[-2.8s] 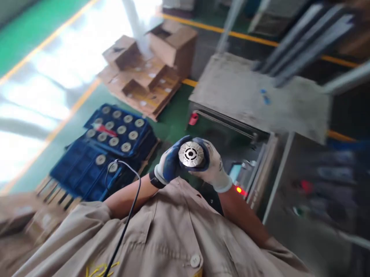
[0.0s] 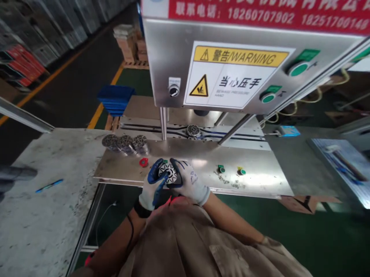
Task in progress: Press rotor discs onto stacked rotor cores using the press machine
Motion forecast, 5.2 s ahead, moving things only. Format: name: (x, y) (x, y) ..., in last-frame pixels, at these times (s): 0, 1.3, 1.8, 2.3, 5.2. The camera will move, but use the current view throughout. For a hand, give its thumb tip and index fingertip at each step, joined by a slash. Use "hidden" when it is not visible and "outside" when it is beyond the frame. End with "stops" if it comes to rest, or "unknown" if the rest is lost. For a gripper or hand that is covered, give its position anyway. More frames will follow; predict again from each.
laminated metal rotor core: (168, 172) (197, 131) (194, 132) (195, 129) (195, 129)
left hand: (169, 174)/(163, 159) (163, 167)/(166, 160) (165, 170)/(166, 161) (167, 171)/(168, 164) (82, 159)/(65, 144)
right hand: (166, 184)/(168, 161) (189, 133)/(193, 126) (191, 139)/(197, 125) (216, 176)/(220, 168) (121, 157)/(122, 139)

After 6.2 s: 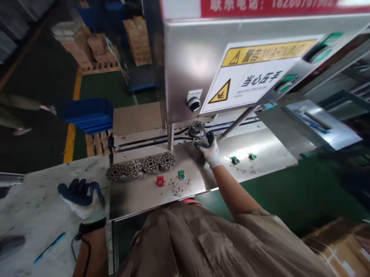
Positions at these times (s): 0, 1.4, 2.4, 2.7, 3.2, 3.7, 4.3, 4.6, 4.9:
laminated metal rotor core: (197, 129) outside outside hidden hidden hidden hidden hidden hidden
laminated metal rotor core: (166, 161) (166, 161) (166, 161) (166, 161) (166, 161) (168, 162) (199, 143) (193, 126) (195, 128)
left hand: (100, 185)/(65, 184) outside outside outside outside (175, 208)/(159, 195) (192, 168)/(177, 159) (184, 181)/(178, 171) (186, 181)/(180, 170)
right hand: (194, 144)/(207, 132) outside unknown

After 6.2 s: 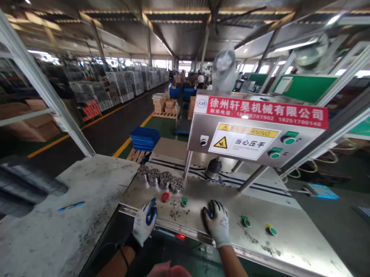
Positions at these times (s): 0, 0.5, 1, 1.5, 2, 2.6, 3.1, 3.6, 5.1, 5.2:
laminated metal rotor core: (212, 174) (212, 174) (212, 174) (216, 170) (165, 236) outside hidden hidden hidden hidden
laminated metal rotor core: (176, 185) (176, 185) (176, 185) (176, 185) (176, 185) hidden hidden hidden (200, 190) (206, 192)
left hand: (153, 210)/(155, 202) (112, 213)/(113, 202) (126, 206)/(125, 198) (146, 208)/(140, 199) (167, 250)/(149, 224) unknown
right hand: (204, 207)/(209, 202) (203, 206)/(208, 201) (203, 198)/(216, 190) (208, 169)/(218, 166) (167, 262)/(160, 223) unknown

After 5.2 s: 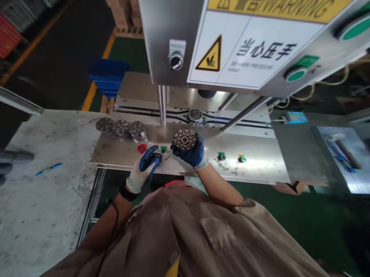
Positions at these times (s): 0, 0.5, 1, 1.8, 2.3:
laminated metal rotor core: (184, 141) (192, 140) (198, 115) (192, 133) hidden
left hand: (159, 161)/(156, 148) (193, 146)/(182, 131) (166, 145)/(160, 137) (179, 132)/(177, 127) (161, 153)/(165, 147)
right hand: (195, 132)/(177, 138) (187, 150)/(192, 130) (193, 120)/(201, 107) (186, 140)/(189, 123) unknown

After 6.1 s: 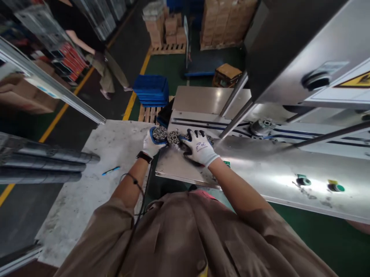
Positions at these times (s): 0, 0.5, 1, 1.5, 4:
laminated metal rotor core: (263, 127) (263, 127) (263, 127) (277, 129) outside
laminated metal rotor core: (205, 142) (222, 147) (222, 147) (222, 147) hidden
laminated metal rotor core: (188, 141) (208, 145) (208, 145) (208, 145) hidden
laminated metal rotor core: (175, 138) (193, 141) (193, 141) (193, 141) hidden

